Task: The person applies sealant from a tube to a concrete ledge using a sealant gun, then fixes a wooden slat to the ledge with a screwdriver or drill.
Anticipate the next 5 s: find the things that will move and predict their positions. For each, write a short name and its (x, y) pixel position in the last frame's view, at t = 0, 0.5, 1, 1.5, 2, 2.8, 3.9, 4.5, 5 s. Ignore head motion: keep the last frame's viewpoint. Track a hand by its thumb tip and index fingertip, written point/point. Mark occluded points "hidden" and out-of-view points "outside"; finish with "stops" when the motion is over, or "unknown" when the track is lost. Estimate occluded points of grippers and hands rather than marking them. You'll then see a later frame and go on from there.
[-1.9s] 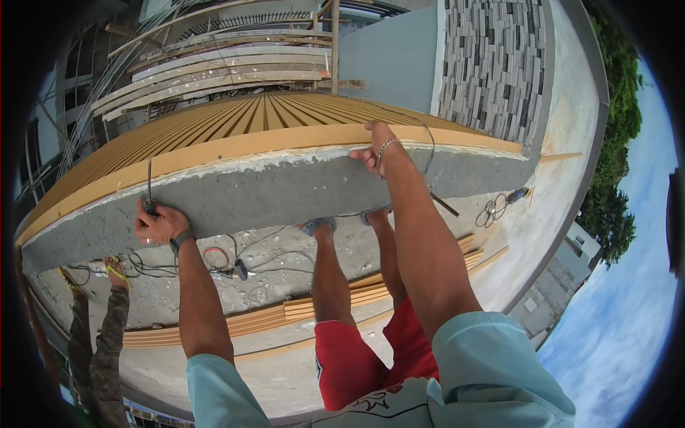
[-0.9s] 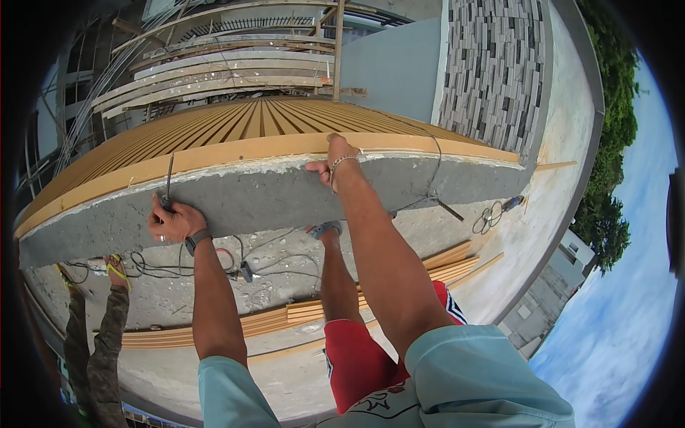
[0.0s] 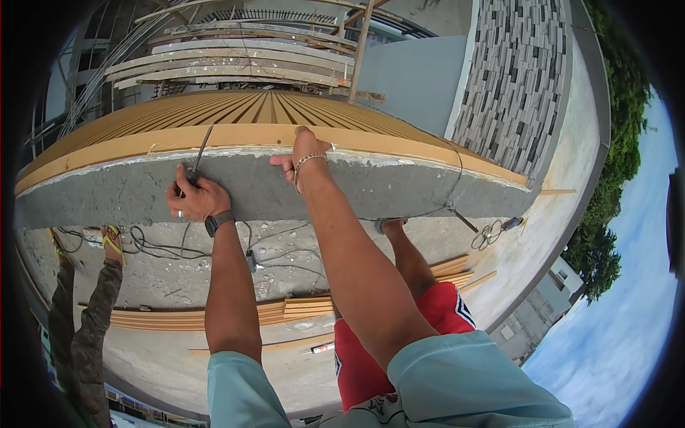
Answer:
black and orange screwdriver: (195, 168) (196, 167) (117, 191) (115, 174) (117, 176) (120, 176) (119, 175) (135, 288) (169, 284)
left hand: (193, 179)/(180, 163) (196, 179)/(182, 163) (122, 188)/(112, 182) (118, 182)/(105, 176) (120, 185)/(105, 176) (122, 188)/(106, 176) (122, 185)/(105, 176) (130, 273)/(132, 268) (166, 274)/(169, 268)
right hand: (303, 129)/(307, 143) (264, 130)/(277, 143) (233, 134)/(254, 144) (199, 137)/(212, 145) (163, 142)/(172, 153) (133, 152)/(144, 157) (154, 175)/(141, 150) (159, 150)/(137, 154) (163, 140)/(143, 152)

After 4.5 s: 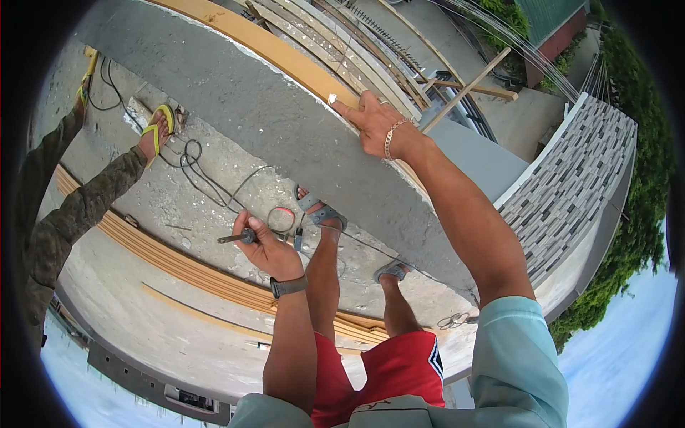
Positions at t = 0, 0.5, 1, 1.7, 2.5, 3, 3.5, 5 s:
black and orange screwdriver: (242, 236) (283, 253) (295, 232) (292, 222) (297, 219) (300, 219) (297, 220) (292, 222)
left hand: (254, 218)/(246, 210) (292, 243)/(288, 235) (302, 224)/(293, 215) (301, 215)/(288, 207) (307, 212)/(294, 204) (309, 212)/(295, 204) (305, 213)/(294, 205) (299, 214)/(287, 205)
right hand: (371, 131)/(337, 106) (375, 124)/(341, 110) (383, 131)/(358, 124) (376, 117)/(341, 106) (400, 148)/(378, 139) (402, 133)/(371, 124) (390, 129)/(361, 114) (398, 196)/(385, 168)

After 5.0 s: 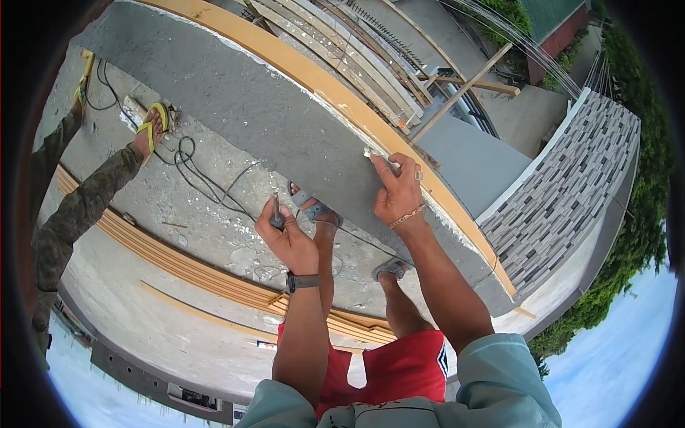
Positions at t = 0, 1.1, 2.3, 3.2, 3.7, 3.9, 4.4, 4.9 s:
right hand: (389, 189)/(374, 159) (380, 220)/(372, 188) (370, 120)/(351, 105) (362, 116)/(343, 106) (377, 126)/(348, 117) (390, 132)/(361, 126) (401, 148)/(376, 143) (386, 173)/(379, 130)

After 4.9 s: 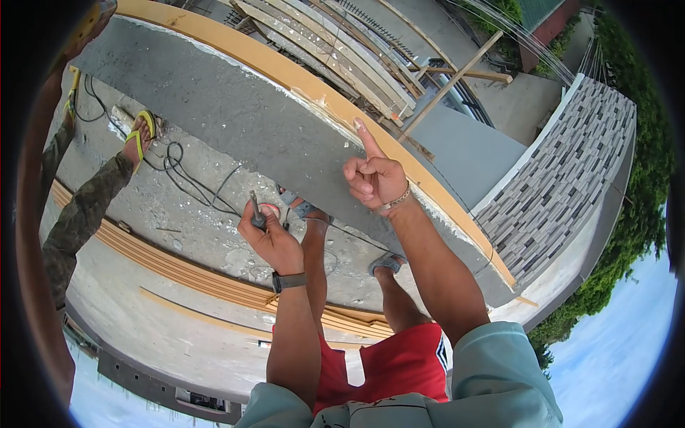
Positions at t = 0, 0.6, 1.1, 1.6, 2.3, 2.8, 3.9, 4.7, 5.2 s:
black and orange screwdriver: (257, 214) (255, 214) (254, 213) (251, 217) (253, 213) (253, 211) (275, 286) (354, 399) outside
left hand: (266, 207)/(252, 199) (262, 207)/(250, 199) (262, 206)/(250, 198) (258, 209)/(245, 201) (260, 206)/(246, 199) (261, 204)/(249, 196) (281, 293)/(274, 280) (353, 404)/(352, 398) outside
right hand: (366, 168)/(358, 123) (365, 198)/(374, 154) (339, 219)/(344, 178) (366, 115)/(324, 96) (365, 129)/(334, 112) (341, 177)/(335, 142) (374, 296)/(366, 260) (457, 334)/(452, 313) (526, 427)/(528, 413)

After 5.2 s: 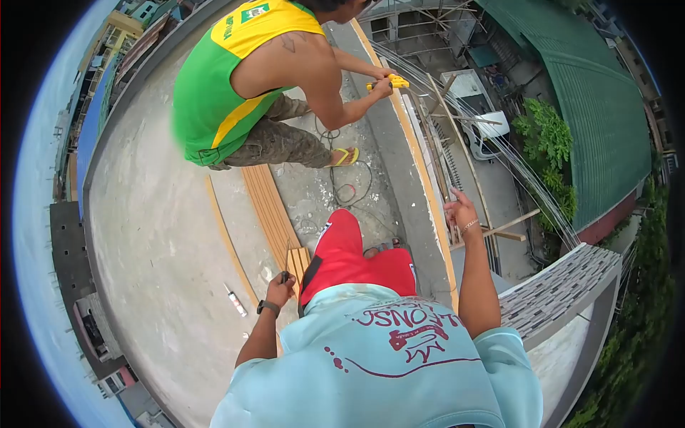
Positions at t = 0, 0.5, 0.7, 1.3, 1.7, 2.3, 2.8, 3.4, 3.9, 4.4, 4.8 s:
black and orange screwdriver: (286, 273) (281, 363) (265, 322) (173, 220) (174, 161) (171, 230) (132, 129) (183, 44) (210, 16) outside outside
left hand: (293, 278)/(294, 278) (293, 324)/(294, 324) (270, 319)/(271, 318) (179, 221)/(180, 221) (175, 163)/(177, 163) (174, 233)/(174, 232) (134, 127)/(137, 131) (184, 47)/(184, 46) (210, 18)/(212, 17) outside outside
right hand: (454, 205)/(451, 190) (372, 207)/(364, 196) (339, 202)/(333, 193) (347, 185)/(351, 188) (341, 187)/(340, 196) (288, 217)/(287, 225) (216, 196)/(215, 201) (227, 113)/(225, 117) (254, 31)/(256, 35) outside outside

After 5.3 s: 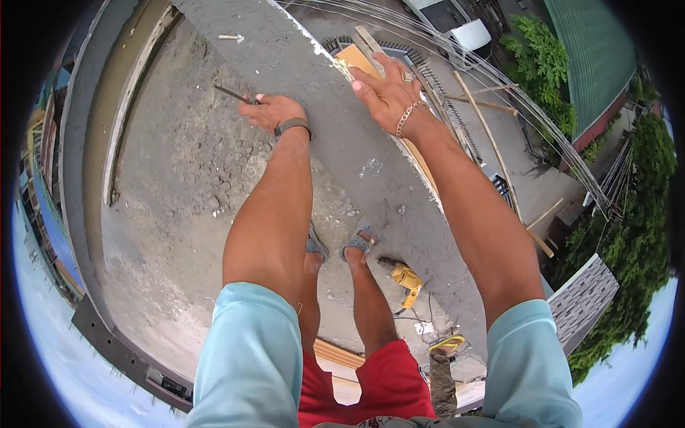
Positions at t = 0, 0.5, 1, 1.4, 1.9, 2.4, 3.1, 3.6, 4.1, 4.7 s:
black and orange screwdriver: (244, 100) (247, 100) (246, 99) (246, 99) (245, 99) (244, 97) (243, 98) (237, 97) (234, 151) (344, 330)
left hand: (258, 98)/(244, 100) (258, 96)/(247, 101) (259, 96)/(249, 101) (259, 96)/(250, 102) (260, 96)/(252, 101) (260, 94)/(251, 99) (261, 97)/(249, 99) (258, 100)/(247, 98) (248, 144)/(242, 142) (358, 336)/(355, 324)
right hand: (358, 89)/(356, 73) (345, 81)/(344, 61) (347, 85)/(345, 65) (362, 99)/(359, 82) (390, 129)/(384, 116) (407, 149)/(398, 137) (426, 177)/(419, 165) (441, 202)/(433, 189) (452, 220)/(445, 208) (458, 234)/(451, 222)

